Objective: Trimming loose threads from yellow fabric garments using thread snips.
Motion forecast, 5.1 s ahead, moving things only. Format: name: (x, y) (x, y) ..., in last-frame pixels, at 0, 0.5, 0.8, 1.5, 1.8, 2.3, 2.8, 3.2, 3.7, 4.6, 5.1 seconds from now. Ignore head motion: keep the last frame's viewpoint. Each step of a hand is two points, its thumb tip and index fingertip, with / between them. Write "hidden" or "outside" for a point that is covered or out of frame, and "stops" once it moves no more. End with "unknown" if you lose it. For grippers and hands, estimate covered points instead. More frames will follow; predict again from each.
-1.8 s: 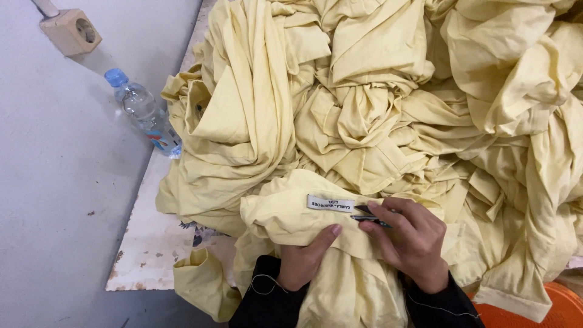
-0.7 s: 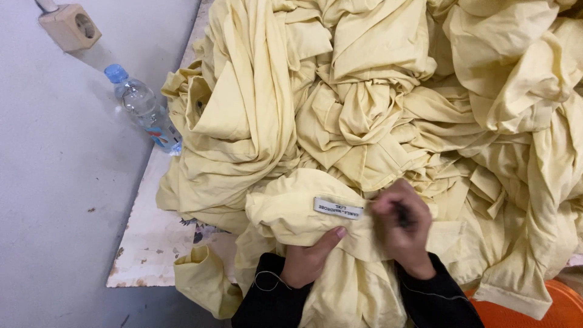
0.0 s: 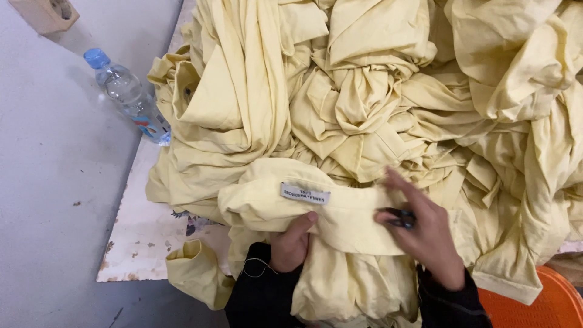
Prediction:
yellow collared shirt: (337, 246) (332, 220) (333, 220) (324, 226) (323, 225) (340, 218) (340, 223) (327, 218) (326, 215) (328, 169) (429, 101)
black thread snips: (399, 218) (405, 236) (446, 217) (399, 226) (387, 222) (409, 226) (429, 231) (453, 233) (421, 219) (472, 198) (452, 222)
left hand: (311, 212)/(287, 182) (361, 218)/(335, 213) (351, 227)/(343, 204) (351, 240)/(342, 219) (350, 239)/(342, 215) (346, 235)/(332, 213) (344, 233)/(326, 193) (352, 223)/(332, 195) (348, 222)/(331, 194) outside outside
right hand: (376, 217)/(386, 184) (382, 214)/(383, 210) (415, 195)/(410, 203) (386, 230)/(395, 216) (380, 224)/(388, 212) (437, 227)/(449, 207) (395, 209)/(417, 191) (425, 202)/(430, 202) (405, 216)/(393, 209) (434, 220)/(436, 195) outside

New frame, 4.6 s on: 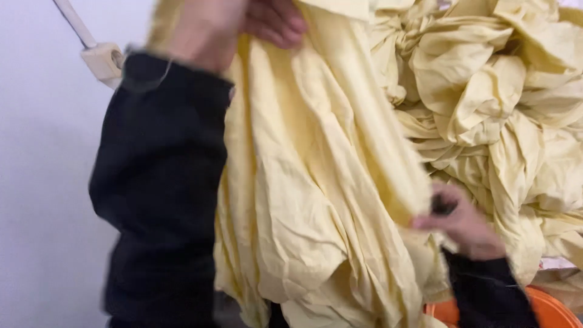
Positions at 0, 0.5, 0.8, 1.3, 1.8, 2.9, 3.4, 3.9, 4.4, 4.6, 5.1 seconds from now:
yellow collared shirt: (319, 173) (393, 124) (376, 171) (346, 187) (354, 193) (336, 200) (330, 202) (339, 210) (336, 190) stops
black thread snips: (441, 205) (431, 231) (425, 245) (439, 265) (436, 263) (473, 236) (486, 252) (449, 240) (429, 242) (422, 236) (453, 245)
left hand: outside/(254, 15) outside (212, 126)/(216, 119) (220, 171)/(204, 159) (284, 211)/(290, 204) (194, 185)/(195, 185) (160, 188)/(166, 188) (224, 202)/(231, 183) (354, 225)/(361, 221) (369, 232)/(367, 208) (371, 218)/(371, 213)
right hand: (412, 225)/(412, 204) (561, 125)/(569, 135) (423, 220)/(420, 225) (432, 239)/(422, 247) (431, 243)/(418, 250) (439, 241)/(442, 227) (495, 229)/(479, 238) (447, 212)/(432, 220) (402, 221)/(399, 225) (396, 227)/(395, 222) (423, 230)/(430, 223)

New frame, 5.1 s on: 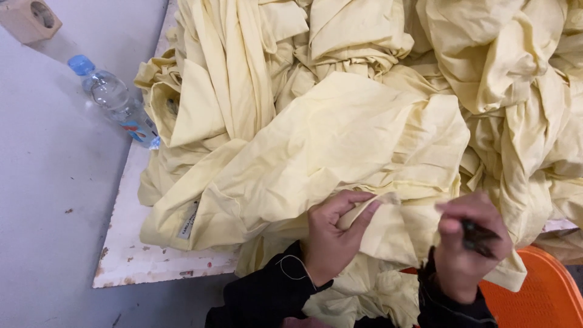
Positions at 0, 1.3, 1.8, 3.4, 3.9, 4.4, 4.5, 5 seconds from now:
yellow collared shirt: (332, 169) (335, 169) (335, 169) (333, 173) (317, 205) (303, 199) (302, 199) (320, 191)
black thread snips: (477, 237) (410, 215) (428, 235) (510, 244) (487, 134) (357, 233) (362, 193) (378, 184)
left hand: (377, 206)/(376, 200) (380, 217)/(381, 202) (366, 227)/(380, 221) (356, 261)/(351, 234) (180, 167)/(186, 139) (178, 103)/(215, 95) (177, 105)/(208, 97) (307, 170)/(287, 157)
right hand: (441, 220)/(448, 208) (396, 216)/(404, 202) (395, 230)/(396, 217) (485, 234)/(480, 224) (474, 109)/(467, 106) (324, 217)/(321, 196) (321, 179)/(322, 166) (357, 162)/(361, 131)

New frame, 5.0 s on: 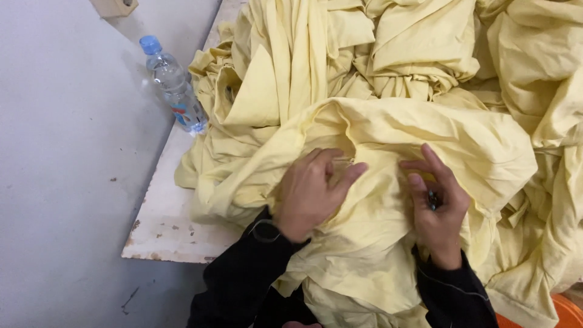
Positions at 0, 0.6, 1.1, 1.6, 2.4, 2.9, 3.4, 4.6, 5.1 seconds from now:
yellow collared shirt: (378, 196) (396, 185) (401, 178) (402, 178) (387, 200) (415, 207) (375, 223) (375, 255) (341, 200)
black thread snips: (433, 198) (413, 252) (364, 221) (359, 213) (510, 215) outside (496, 203) hidden hidden
left hand: (365, 173)/(343, 158) (352, 186)/(358, 190) (342, 199)/(338, 206) (358, 211)/(348, 216) (299, 147)/(304, 137) (280, 167)/(280, 187) (291, 239)/(292, 201) (258, 42)/(288, 39) outside
right hand: (412, 173)/(424, 144) (422, 253)/(371, 248) (371, 216)/(350, 214) (369, 217)/(362, 215) (486, 198)/(510, 197) outside (471, 197)/(475, 188) outside/(573, 176) (391, 214)/(386, 181)

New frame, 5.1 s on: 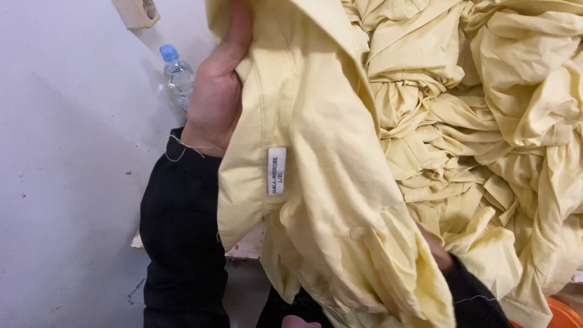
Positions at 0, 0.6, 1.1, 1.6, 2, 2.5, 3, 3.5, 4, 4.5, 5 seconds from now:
yellow collared shirt: (337, 182) (353, 184) (383, 199) (396, 202) (382, 197) (384, 207) (390, 209) (385, 205) (386, 202) (375, 199) (384, 201)
black thread snips: hidden hidden (563, 126) (364, 247) (380, 283) (355, 287) (370, 277) (377, 253) (352, 217) (398, 223) (372, 248)
left hand: (243, 6)/outside (162, 14)/outside (289, 126)/(285, 91) (342, 142)/(334, 154) (310, 110)/(304, 116) (336, 206)/(334, 206) (341, 217)/(343, 226) (338, 216)/(343, 223) (343, 212)/(346, 221) (339, 238)/(327, 225) (361, 240)/(361, 234)

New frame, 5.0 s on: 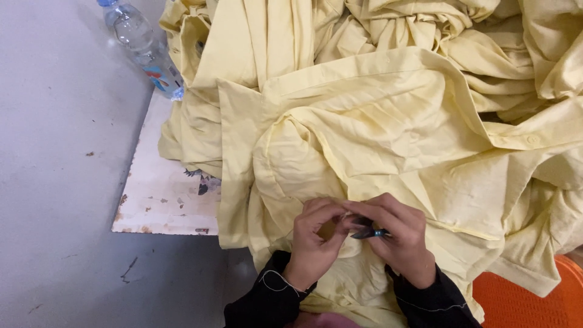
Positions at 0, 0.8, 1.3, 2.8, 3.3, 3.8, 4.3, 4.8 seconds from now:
yellow collared shirt: (383, 173) (390, 180) (387, 179) (385, 171) (385, 170) (386, 170) (382, 171) (369, 180)
black thread snips: (367, 230) (351, 240) (349, 233) (390, 230) (414, 231) (365, 216) (403, 220) (467, 221)
left hand: (354, 218)/(354, 212) (332, 197)/(334, 202) (330, 204)/(330, 207) (341, 221)/(326, 233) (330, 220)/(316, 230) (327, 216)/(312, 226) (319, 214)/(312, 210) (284, 102)/(292, 101)
right hand: (354, 212)/(349, 203) (357, 225)/(330, 223) (349, 211)/(335, 216) (352, 218)/(361, 199) (386, 226)/(381, 233) (353, 222)/(359, 207) (384, 223)/(398, 209) (444, 197)/(468, 183)

